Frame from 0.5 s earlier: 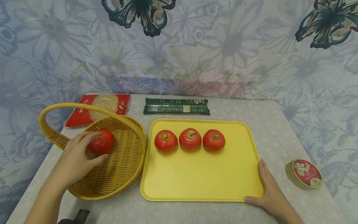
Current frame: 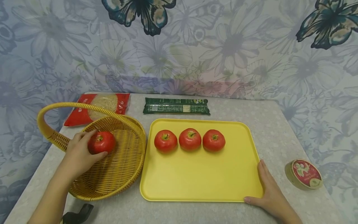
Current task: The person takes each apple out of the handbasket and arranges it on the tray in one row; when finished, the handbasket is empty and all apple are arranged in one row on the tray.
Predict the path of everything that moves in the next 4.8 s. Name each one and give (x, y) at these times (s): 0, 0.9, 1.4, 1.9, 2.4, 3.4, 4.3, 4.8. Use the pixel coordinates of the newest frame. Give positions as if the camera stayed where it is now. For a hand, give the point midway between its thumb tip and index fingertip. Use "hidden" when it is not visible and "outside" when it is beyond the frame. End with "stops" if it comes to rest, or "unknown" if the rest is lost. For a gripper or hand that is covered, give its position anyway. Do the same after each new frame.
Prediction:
red tomato-like apple: (102, 142) (108, 145) (108, 146) (105, 154) (115, 168) (191, 171) (246, 148) (249, 143)
left hand: (98, 142) (107, 144) (108, 144) (107, 150) (120, 163) (195, 170) (244, 148) (247, 142)

